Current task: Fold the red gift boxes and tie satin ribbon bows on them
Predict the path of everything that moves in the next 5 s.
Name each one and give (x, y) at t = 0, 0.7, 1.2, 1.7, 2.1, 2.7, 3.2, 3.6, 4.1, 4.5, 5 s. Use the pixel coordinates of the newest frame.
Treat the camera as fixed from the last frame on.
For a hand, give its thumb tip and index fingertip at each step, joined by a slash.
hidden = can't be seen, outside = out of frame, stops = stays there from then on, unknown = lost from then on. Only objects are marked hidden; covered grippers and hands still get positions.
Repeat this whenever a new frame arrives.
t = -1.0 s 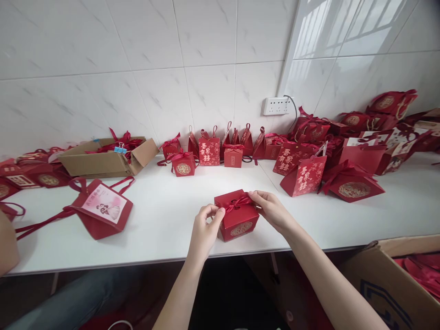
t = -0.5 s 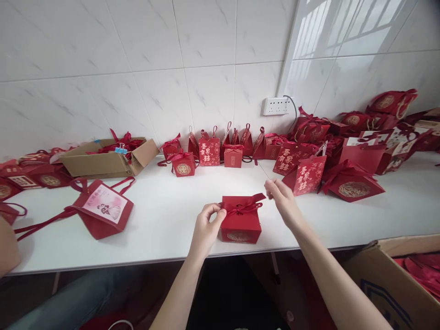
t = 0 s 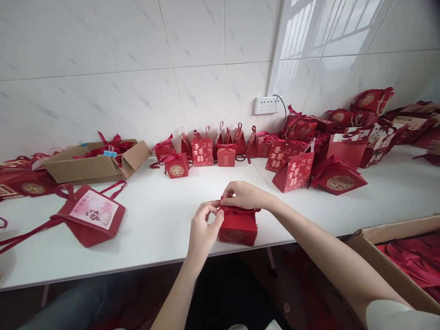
left hand: (223, 211)/(219, 220) (225, 216)/(237, 211) (225, 216)/(241, 209) (227, 214)/(242, 204) (227, 214)/(240, 203) (228, 214)/(240, 203) (228, 214)/(240, 203) (228, 214)/(240, 203) (228, 214)/(241, 203) (228, 213)/(239, 202) (225, 210)/(219, 219)
right hand: (223, 203)/(226, 207) (244, 185)/(247, 194) (253, 187)/(260, 200) (245, 215)/(245, 211) (246, 202)/(248, 215) (241, 207)/(246, 221) (247, 216)/(250, 220) (246, 208)/(252, 214) (253, 203)/(258, 217) (254, 213)/(258, 217) (246, 202)/(260, 219)

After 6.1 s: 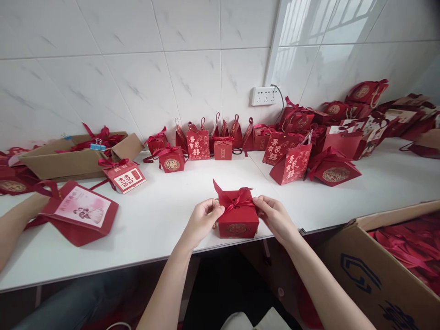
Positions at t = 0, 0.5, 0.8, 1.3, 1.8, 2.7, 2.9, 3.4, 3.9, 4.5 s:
red gift box with satin ribbon bow: (238, 214) (239, 217) (239, 217) (239, 216) (238, 217) (241, 215) (241, 215) (230, 204) (234, 207) (234, 208)
left hand: (224, 206)/(217, 216) (225, 205)/(218, 216) (225, 205)/(218, 216) (226, 204)/(219, 217) (227, 204)/(218, 216) (225, 205)/(220, 216) (228, 212)/(220, 213) (211, 193)/(212, 188) (223, 190)/(234, 192) (232, 193)/(242, 190)
right hand: (255, 194)/(260, 206) (228, 193)/(231, 199) (231, 187)/(233, 193) (251, 199)/(263, 214) (250, 197)/(262, 213) (261, 198)/(261, 211) (266, 199)/(258, 206) (275, 213)/(267, 230) (251, 186)/(251, 178) (250, 215)/(241, 215)

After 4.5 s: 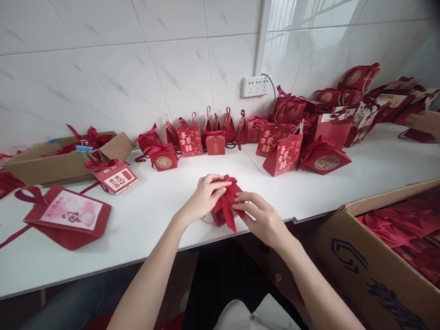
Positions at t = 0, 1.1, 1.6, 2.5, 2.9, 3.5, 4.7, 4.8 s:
red gift box with satin ribbon bow: (225, 203) (228, 203) (229, 204) (224, 203) (224, 205) (223, 205) (228, 216) (230, 216)
left hand: (223, 188)/(233, 185) (228, 191)/(233, 184) (233, 195)/(232, 184) (210, 194)/(209, 196) (214, 193)/(212, 192) (213, 186)/(204, 198) (212, 202)/(211, 205) (214, 201)/(213, 203)
right hand: (241, 209)/(232, 210) (244, 204)/(243, 216) (256, 208)/(260, 218) (232, 180)/(238, 189) (235, 188)/(240, 198) (235, 187)/(241, 197) (254, 195)/(256, 206) (258, 208)/(257, 211)

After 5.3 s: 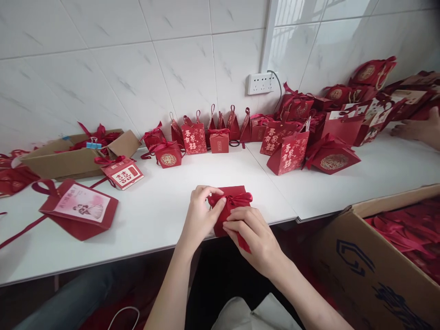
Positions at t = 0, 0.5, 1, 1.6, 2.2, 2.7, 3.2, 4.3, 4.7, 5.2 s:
left hand: (222, 199)/(223, 196) (230, 200)/(234, 201) (231, 199)/(235, 201) (231, 199)/(235, 194) (231, 199)/(234, 195) (215, 184)/(212, 186) (217, 192)/(212, 206) (213, 202)/(209, 217) (233, 219)/(213, 189) (229, 227)/(215, 192)
right hand: (232, 226)/(225, 227) (239, 231)/(231, 234) (268, 213)/(267, 233) (251, 223)/(261, 243) (252, 232)/(269, 247) (247, 184)/(259, 205) (242, 190)/(250, 204) (250, 195)/(254, 205) (244, 236)/(247, 183) (244, 237)/(245, 187)

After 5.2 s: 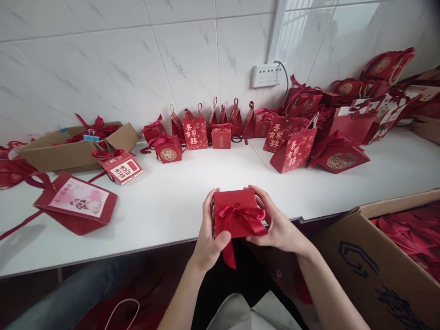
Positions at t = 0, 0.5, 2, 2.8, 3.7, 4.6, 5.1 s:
red gift box with satin ribbon bow: (237, 214) (240, 212) (240, 214) (243, 214) (240, 216) (240, 223) (239, 220)
left hand: (231, 227)/(216, 189) (231, 212)/(219, 190) (227, 197)/(227, 195) (225, 201)/(215, 219) (225, 204)/(218, 222) (223, 211)/(216, 228) (224, 217)/(217, 224)
right hand: (246, 236)/(247, 185) (246, 233)/(248, 184) (256, 194)/(264, 210) (272, 237)/(262, 182) (249, 238)/(254, 188) unknown

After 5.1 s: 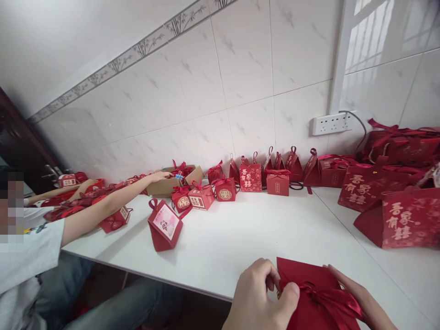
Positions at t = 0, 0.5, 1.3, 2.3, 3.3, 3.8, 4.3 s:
red gift box with satin ribbon bow: (313, 298) (313, 302) (313, 300) (327, 316) outside hidden hidden
left hand: (289, 283)/(279, 291) (294, 277)/(290, 300) (272, 267)/(268, 291) outside (346, 325)/(331, 326) unknown

